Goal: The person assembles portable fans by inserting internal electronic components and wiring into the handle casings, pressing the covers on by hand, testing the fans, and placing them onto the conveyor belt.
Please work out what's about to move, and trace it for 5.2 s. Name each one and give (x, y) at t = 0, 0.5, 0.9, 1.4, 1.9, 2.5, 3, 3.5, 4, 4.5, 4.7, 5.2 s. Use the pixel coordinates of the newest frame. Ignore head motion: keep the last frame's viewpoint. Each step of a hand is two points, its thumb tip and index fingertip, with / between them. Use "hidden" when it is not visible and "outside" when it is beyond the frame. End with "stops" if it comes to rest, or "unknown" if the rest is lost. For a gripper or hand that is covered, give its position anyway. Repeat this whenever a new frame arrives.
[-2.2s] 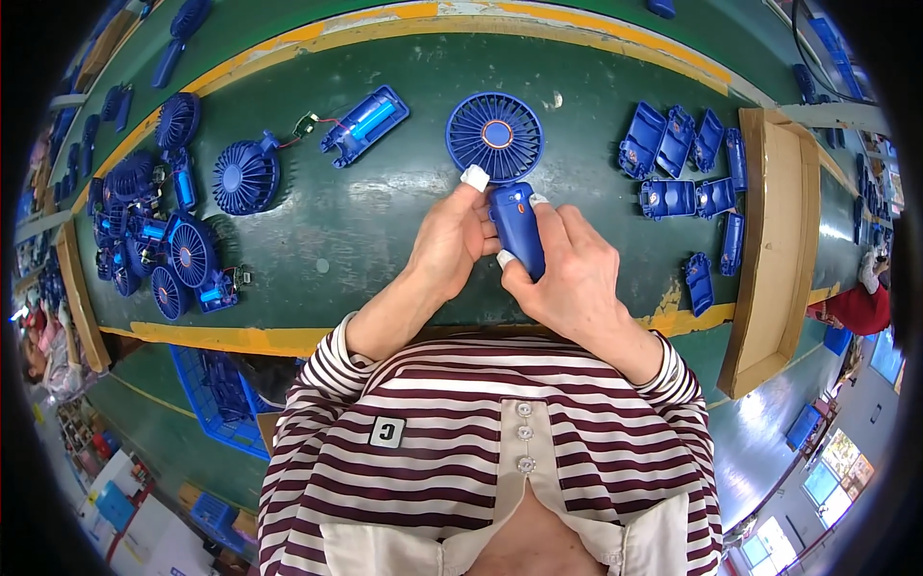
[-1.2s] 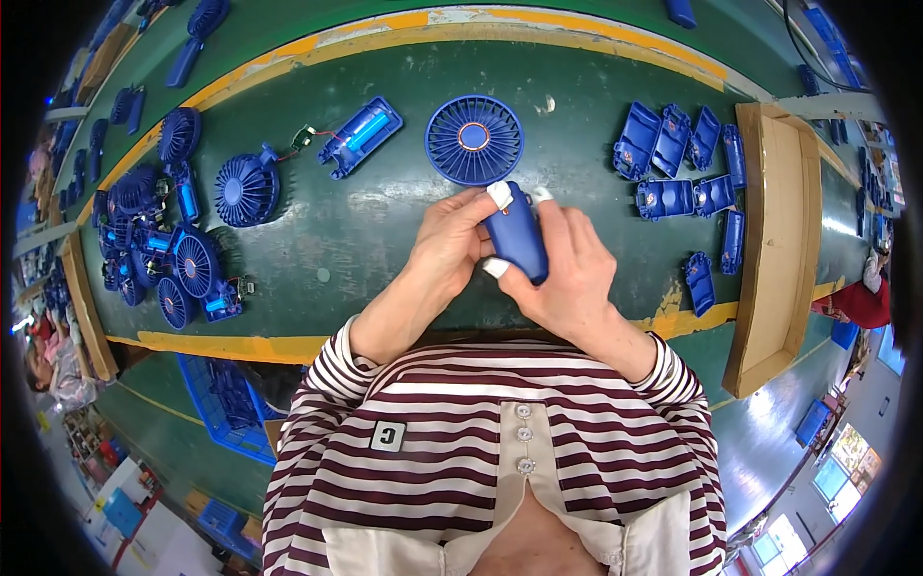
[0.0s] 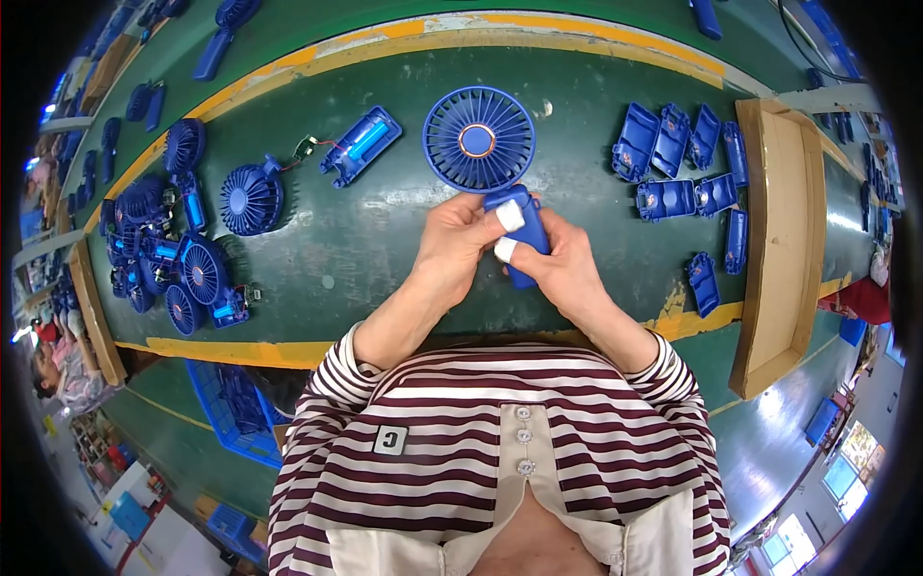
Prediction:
blue handheld fan: (493, 181) (489, 177) (479, 132) outside outside outside outside outside hidden hidden hidden hidden
blue handheld fan: (144, 104) (144, 104) (144, 104) (144, 104) (144, 104) (198, 58) (206, 34) (461, 102) (548, 247) (568, 221) (601, 209) (582, 196)
blue handle cover: (519, 236) (517, 233) (499, 190) outside outside outside outside outside hidden hidden hidden hidden
blue handle cover: (704, 284) (704, 284) (704, 284) (704, 284) (704, 284) (704, 284) (697, 265) (643, 183) (661, 205) stops
blue handle cover: (737, 240) (737, 240) (737, 240) (737, 240) (737, 240) (737, 240) (738, 232) (713, 180) stops
blue handle cover: (715, 194) (715, 194) (715, 194) (715, 194) (715, 194) (715, 194) (715, 194) (699, 137) stops
blue handle cover: (665, 200) (665, 200) (665, 200) (665, 200) (665, 200) (665, 200) (665, 200) (632, 151) stops
blue handle cover: (704, 137) (704, 137) (704, 137) (704, 137) (704, 137) (704, 137) (704, 137) (690, 101) stops
blue handle cover: (671, 140) (671, 140) (671, 140) (671, 140) (671, 140) (671, 140) (671, 140) (651, 100) stops
blue handle cover: (635, 143) (635, 143) (635, 143) (635, 143) (635, 143) (635, 143) (635, 143) (601, 107) (604, 96) stops
left hand: (509, 208)/(515, 190) (510, 218)/(514, 185) (481, 152)/(498, 132) outside (221, 87)/(219, 83) (210, 56)/(206, 57) (185, 38)/(192, 29) (440, 197)/(444, 169) (429, 266)/(434, 218) (478, 268)/(473, 245) (525, 292)/(532, 264) (491, 238)/(499, 240)
right hand: (505, 247)/(509, 232) (505, 242)/(507, 229) (514, 187)/(488, 190) (495, 189)/(492, 166) (498, 182)/(493, 167) (479, 189)/(485, 171) (680, 252)/(734, 242) (628, 180)/(679, 162) (565, 200)/(611, 150) (536, 220)/(615, 147) (583, 175)/(581, 128) (599, 156)/(561, 138)

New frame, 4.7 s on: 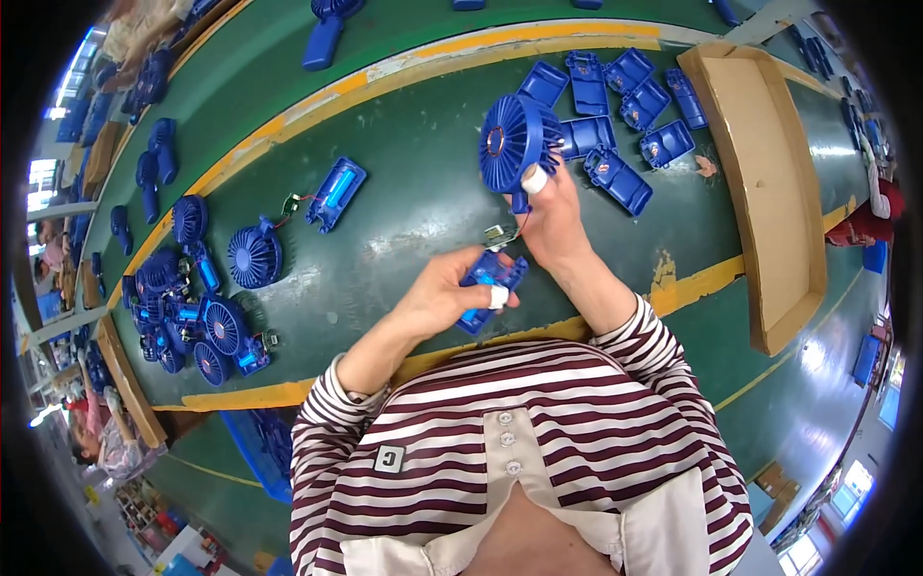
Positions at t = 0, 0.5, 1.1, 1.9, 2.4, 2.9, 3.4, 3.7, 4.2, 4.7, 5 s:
blue handheld fan: (509, 194) (495, 189) (424, 213) (409, 188) (440, 230) (433, 206) (440, 216) (428, 221) (422, 223) (424, 225) (431, 221)
left hand: (501, 293)/(506, 266) (461, 250)/(473, 251) (461, 261)/(458, 234) (423, 202)/(442, 210) (463, 232)/(480, 235) (452, 219)/(471, 212) (444, 215)/(468, 213) (447, 209)/(467, 218) (448, 211)/(467, 217) (448, 218)/(471, 221) (475, 237)/(483, 234)
right hand: (521, 172)/(519, 130) (536, 151)/(504, 145) (476, 185)/(467, 158) (489, 218)/(489, 168) (478, 247)/(474, 236) (492, 257)/(488, 249) (503, 231)/(489, 219) (507, 221)/(495, 213) (507, 223)/(492, 214) (506, 240)/(491, 227) (503, 249)/(490, 230)

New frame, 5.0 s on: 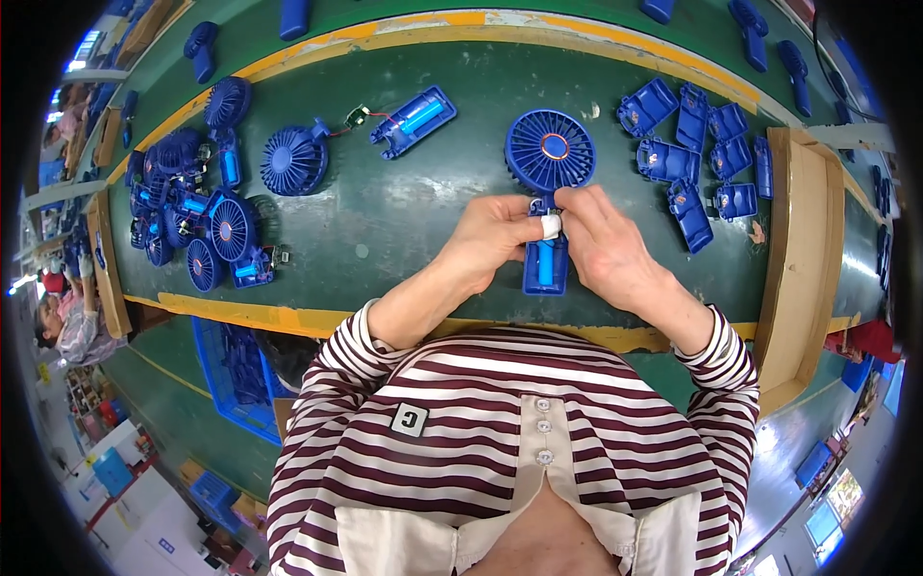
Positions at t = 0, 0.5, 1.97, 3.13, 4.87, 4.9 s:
blue handheld fan: (548, 192) (549, 197) (511, 146) (543, 172) (537, 179) (541, 181)
left hand: (550, 220)/(556, 219) (552, 224)/(558, 223) (526, 171)/(536, 160) (550, 200)/(558, 192) (540, 200)/(549, 196) (543, 201)/(551, 197)
right hand: (574, 241)/(570, 219) (574, 247)/(571, 225) (572, 233)/(603, 180) (583, 278)/(572, 249) (663, 248)/(680, 202) (675, 249)/(693, 206)

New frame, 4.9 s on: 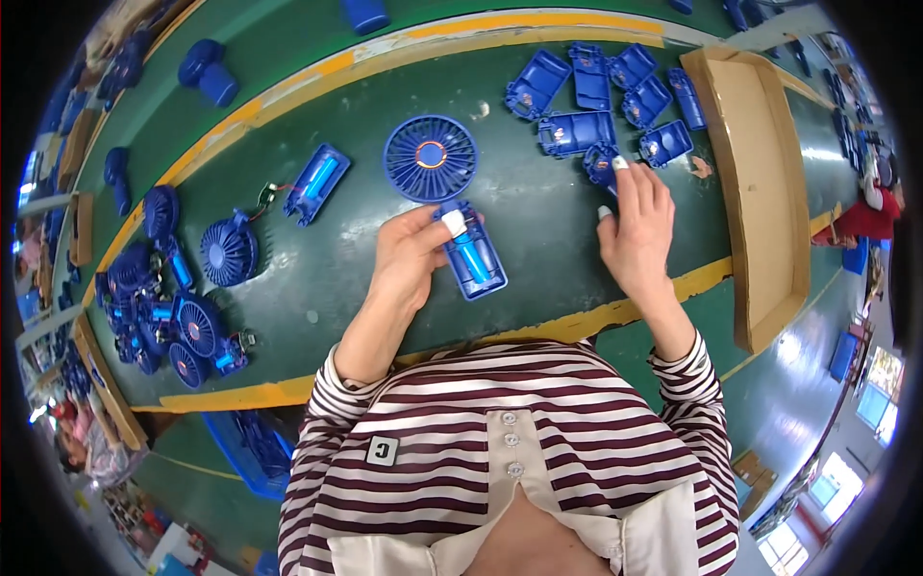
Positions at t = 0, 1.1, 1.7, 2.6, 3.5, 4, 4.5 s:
blue handheld fan: (447, 199) (464, 206) (467, 195) (450, 197) (444, 196) (386, 133) (270, 16)
blue handle cover: (606, 171) (519, 230) (480, 247) (478, 247) (480, 244) (415, 187) (265, 45)
left hand: (454, 218)/(465, 210) (461, 223)/(472, 217) (432, 203)/(465, 209) (454, 211)/(466, 209) (474, 232)/(470, 198) (393, 157)/(402, 134) (269, 35)/(245, 32)
right hand: (609, 215)/(611, 166) (513, 259)/(531, 201) (482, 275)/(493, 219) (468, 280)/(488, 225) (472, 258)/(471, 234) (451, 247)/(447, 222) (450, 237)/(447, 211)

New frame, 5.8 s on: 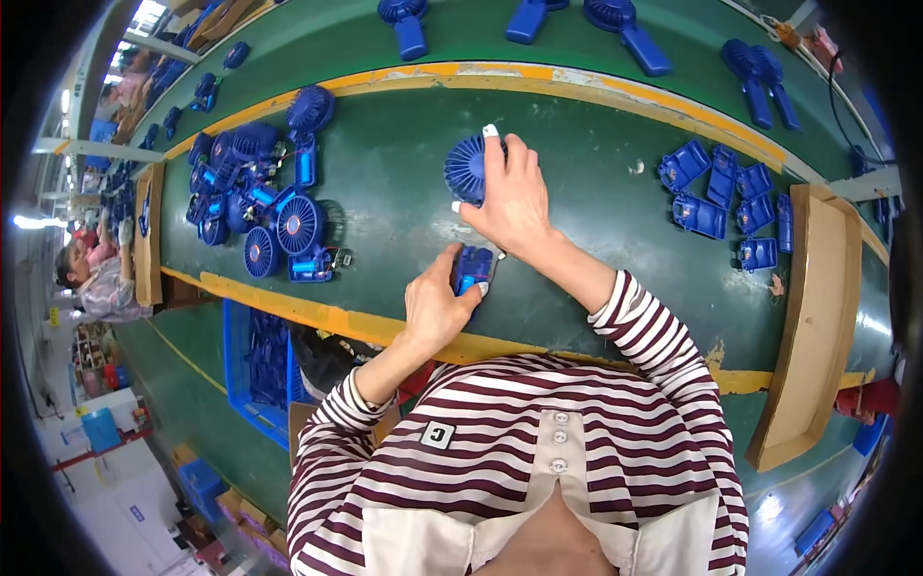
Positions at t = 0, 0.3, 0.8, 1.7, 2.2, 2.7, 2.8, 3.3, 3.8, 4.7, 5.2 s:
blue handheld fan: (475, 209) (582, 200) (635, 223) (613, 216) (624, 234) (607, 230) (608, 229) (614, 217) (613, 213) (597, 215) (586, 215)
left hand: (478, 287)/(459, 252) (526, 283)/(549, 256) (574, 263)/(578, 249) (574, 233)/(579, 238) (573, 242)/(587, 251) (573, 247)/(587, 256) (574, 245)/(588, 255) (578, 229)/(593, 232) (574, 215)/(593, 221) (576, 219)/(590, 225) (578, 216)/(590, 229)
right hand: (470, 205)/(498, 134) (617, 174)/(576, 161) (651, 216)/(637, 199) (627, 232)/(616, 200) (588, 263)/(590, 247) (598, 254)/(599, 239) (599, 255)/(601, 244) (602, 269)/(606, 265) (617, 251)/(618, 238) stops

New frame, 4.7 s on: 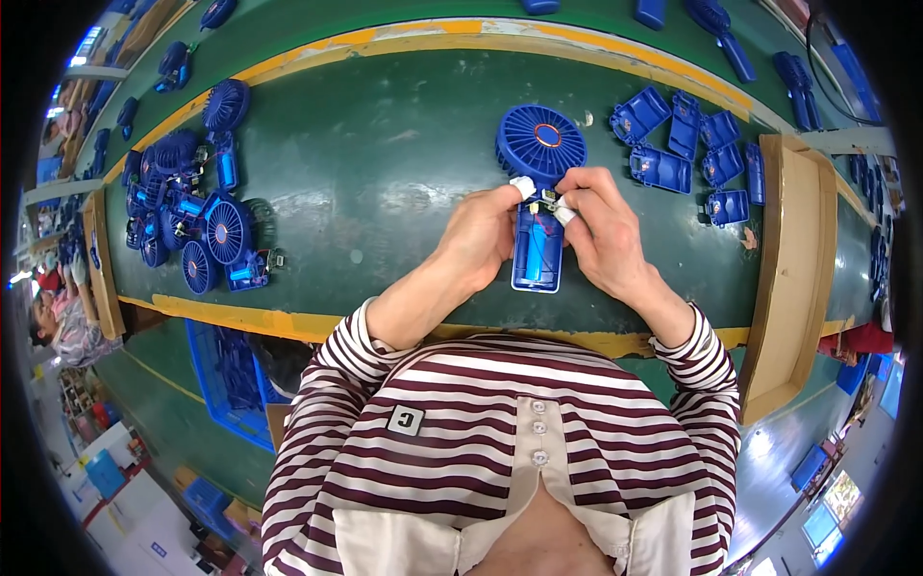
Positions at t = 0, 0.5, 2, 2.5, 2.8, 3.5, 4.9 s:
blue handheld fan: (539, 187) (535, 188) (532, 187) (533, 191) (519, 181) stops
left hand: (519, 186)/(537, 191) (521, 183)/(537, 195) (528, 204)/(534, 210) (528, 207)/(539, 207) (521, 201)/(529, 195) (520, 200)/(524, 191) (523, 203)/(527, 183)
right hand: (575, 212)/(568, 203) (572, 215)/(564, 203) (553, 226)/(557, 218) (553, 223)/(559, 220) (558, 218)/(554, 197) (569, 237)/(569, 185) (568, 235)/(575, 179)

